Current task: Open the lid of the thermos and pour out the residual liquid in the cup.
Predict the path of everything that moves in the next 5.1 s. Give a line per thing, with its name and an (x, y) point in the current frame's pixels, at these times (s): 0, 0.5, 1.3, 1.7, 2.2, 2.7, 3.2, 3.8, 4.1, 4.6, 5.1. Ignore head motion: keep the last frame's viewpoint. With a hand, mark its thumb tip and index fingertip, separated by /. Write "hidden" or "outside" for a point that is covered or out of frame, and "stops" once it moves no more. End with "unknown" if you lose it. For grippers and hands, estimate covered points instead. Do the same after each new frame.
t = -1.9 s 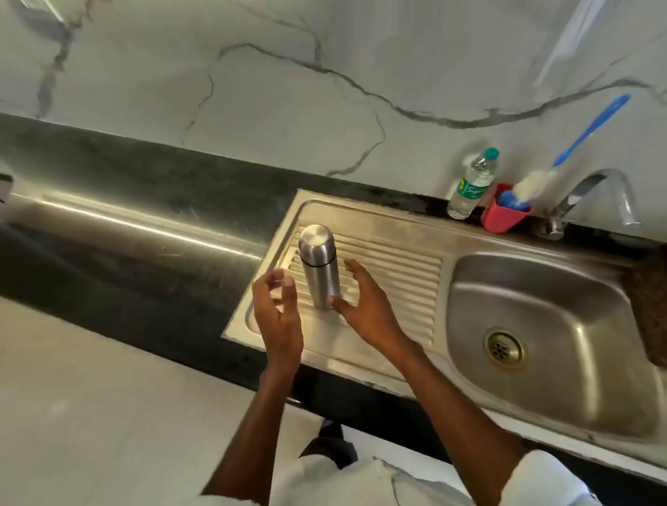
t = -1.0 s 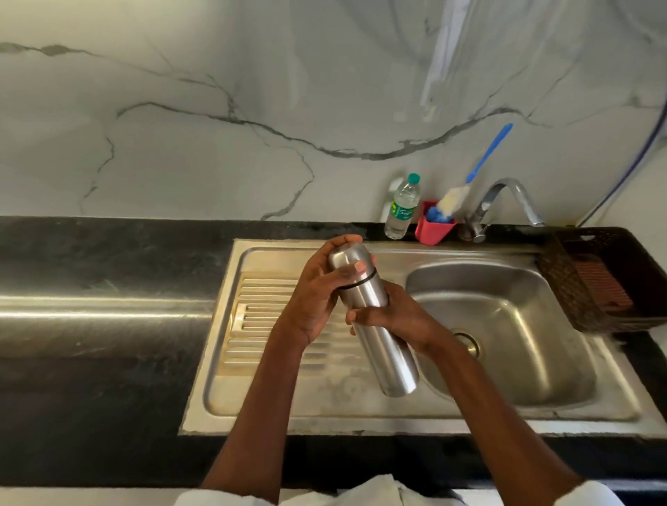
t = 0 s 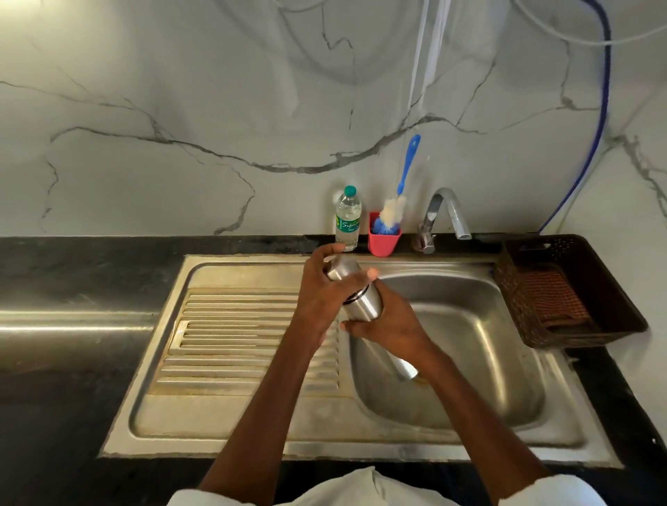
stainless steel thermos body: (381, 331) (361, 334) (321, 343) (322, 352) (329, 351) (336, 356) (371, 364) (409, 341) (408, 334) (379, 350) (405, 330)
steel thermos cup lid: (346, 275) (319, 284) (239, 332) (243, 336) (248, 335) (255, 343) (254, 349) stops
black thermos stopper: hidden hidden (282, 297) (284, 306) (289, 307) (293, 310) (341, 300) (377, 286) (377, 285) (294, 336) hidden
left hand: (374, 275)/(347, 246) (330, 283)/(315, 271) (256, 340)/(232, 319) (260, 343)/(242, 326) (265, 342)/(240, 325) (271, 340)/(246, 318) (343, 309)/(344, 285) (399, 293)/(376, 269) (388, 300)/(372, 269) (316, 341)/(294, 327) (313, 352)/(296, 325)
right hand: (342, 326)/(356, 286) (322, 336)/(338, 299) (280, 347)/(297, 311) (281, 356)/(299, 319) (289, 357)/(306, 318) (293, 361)/(312, 324) (333, 355)/(345, 323) (374, 335)/(391, 302) (376, 335)/(388, 297) (343, 356)/(361, 317) (383, 341)/(402, 310)

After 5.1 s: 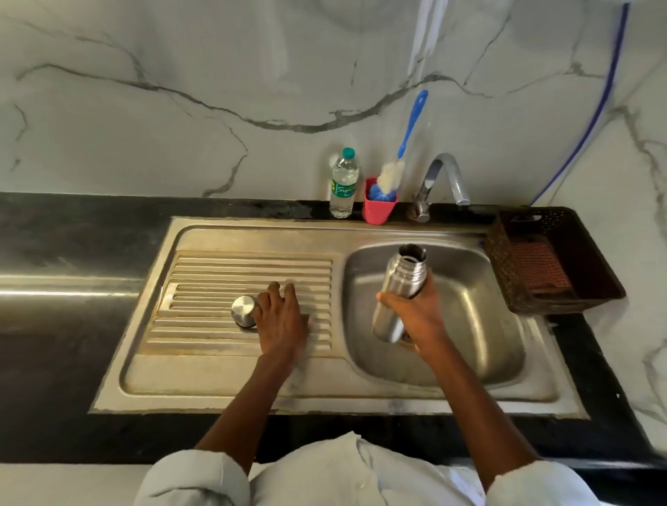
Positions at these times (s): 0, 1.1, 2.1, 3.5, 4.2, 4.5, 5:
stainless steel thermos body: (399, 293) (456, 300) (462, 314) (382, 264) (423, 273) (347, 235) (200, 240)
left hand: (306, 315)/(290, 288) (360, 322)/(337, 271) (360, 315)/(339, 271) (379, 279)/(352, 260) (322, 246)/(313, 236) (214, 282)/(213, 269) (200, 314)/(179, 289)
right hand: (378, 303)/(398, 273) (430, 316)/(430, 295) (423, 321)/(436, 293) (397, 251)/(433, 252) (398, 274)/(433, 263) (324, 238)/(359, 221) (169, 252)/(206, 222)

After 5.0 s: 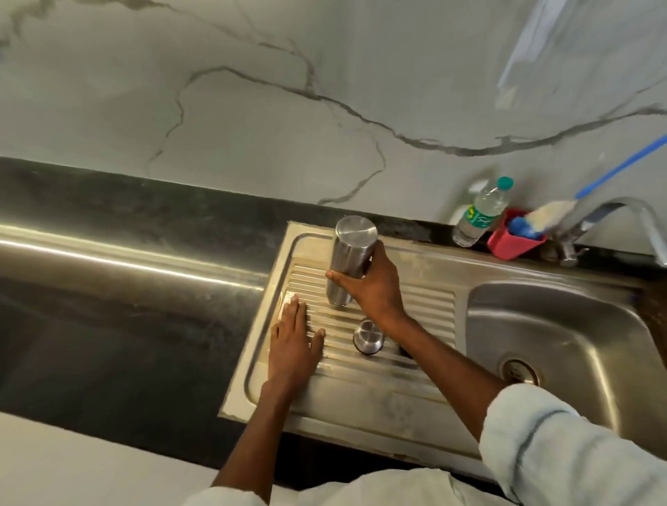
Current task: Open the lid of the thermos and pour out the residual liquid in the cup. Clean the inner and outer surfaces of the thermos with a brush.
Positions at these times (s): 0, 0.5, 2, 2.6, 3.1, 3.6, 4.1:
stainless steel thermos body: (349, 262) (337, 272) (332, 274) stops
blue and white bottle brush: (578, 196) (578, 196) (578, 196) (578, 196) (588, 196) (612, 192) outside
left hand: (320, 331)/(300, 301) (320, 329)/(301, 301) (409, 321)/(406, 303) (463, 325)/(455, 282) (462, 325)/(455, 282) (463, 325)/(456, 282) (472, 302)/(454, 275)
right hand: (325, 273)/(358, 244) (314, 290)/(346, 253) (446, 307)/(448, 307) (569, 253)/(559, 234) (622, 186)/(619, 189) outside/(651, 173) outside

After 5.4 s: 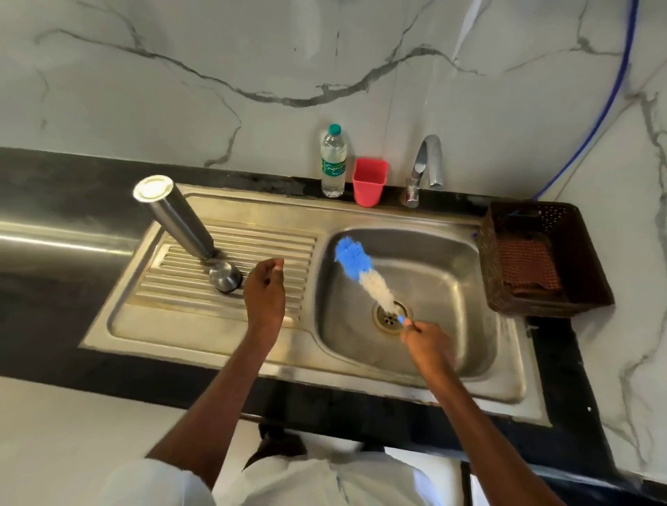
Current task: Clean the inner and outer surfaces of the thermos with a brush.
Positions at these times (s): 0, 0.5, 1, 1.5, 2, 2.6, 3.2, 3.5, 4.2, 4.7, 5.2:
stainless steel thermos body: (177, 219) (179, 216) (204, 174) (261, 171) (293, 188) (322, 226) (306, 208) (299, 205) (293, 209) (296, 203) (288, 197)
blue and white bottle brush: (397, 315) (335, 286) (336, 279) (378, 281) (394, 276) (372, 273) (357, 249) (341, 256) (338, 258) (335, 260) (330, 253)
left hand: (279, 266)/(284, 263) (209, 230)/(161, 230) (221, 175)/(209, 170) (272, 154)/(270, 172) (307, 174)/(301, 190) (336, 215)/(327, 226) (321, 196)/(318, 207) (313, 193)/(309, 205) (301, 197)/(304, 207) (306, 193)/(307, 200) (295, 188)/(301, 198)
right hand: (405, 320)/(402, 338) (341, 298)/(331, 304) (332, 288)/(328, 294) (384, 287)/(381, 290) (401, 280)/(400, 284) (374, 272)/(375, 280) (364, 261)/(369, 258) (350, 256)/(347, 265) (338, 256)/(335, 258) (340, 261)/(334, 272) (337, 257)/(325, 265)

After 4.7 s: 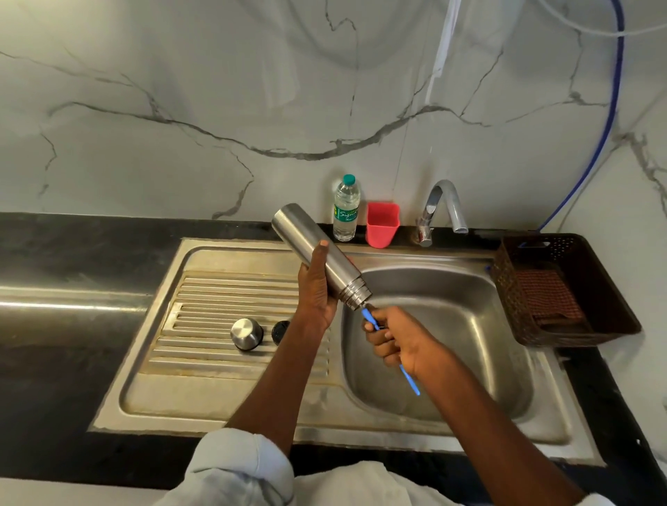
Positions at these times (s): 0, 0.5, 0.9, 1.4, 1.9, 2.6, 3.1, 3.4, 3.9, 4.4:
stainless steel thermos body: (320, 255) (312, 249) (307, 248) (294, 252) (305, 249) (266, 255) (283, 251) (290, 262) (262, 260) (271, 251)
blue and white bottle brush: (363, 308) (357, 301) (354, 296) (350, 288) (354, 293) (362, 324) (350, 303) (346, 294) (360, 321) (345, 314)
left hand: (333, 245)/(329, 249) (322, 242)/(323, 248) (320, 237)/(318, 244) (306, 240)/(301, 249) (312, 237)/(313, 247) (280, 243)/(279, 255) (295, 239)/(296, 249) (303, 248)/(299, 258) (275, 248)/(275, 261) (285, 242)/(286, 251)
right hand: (372, 310)/(370, 324) (370, 307)/(359, 316) (366, 302)/(357, 310) (366, 312)/(367, 289) (358, 302)/(361, 310) (373, 324)/(378, 345) (364, 306)/(364, 326) (372, 307)/(367, 308) (376, 323)/(372, 340) (361, 316)/(360, 337)

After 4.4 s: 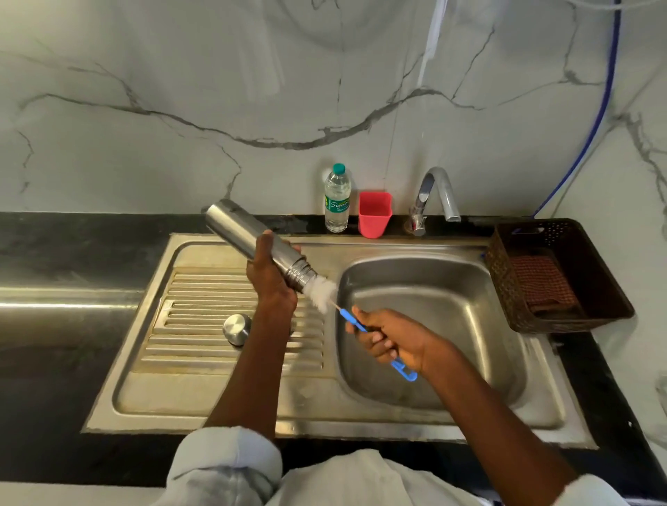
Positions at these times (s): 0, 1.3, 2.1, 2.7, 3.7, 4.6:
stainless steel thermos body: (260, 245) (234, 252) (240, 273) (255, 276) (254, 269) (285, 264)
blue and white bottle brush: (337, 308) (342, 310) (355, 319) (400, 328) (347, 309) (357, 294)
left hand: (273, 236)/(276, 245) (249, 239)/(252, 246) (256, 259)/(253, 268) (273, 264)/(268, 275) (270, 255)/(265, 269) (296, 236)/(299, 251)
right hand: (353, 310)/(352, 330) (364, 313)/(358, 335) (371, 335)/(378, 339) (416, 331)/(422, 353) (364, 321)/(367, 323) (364, 300)/(364, 306)

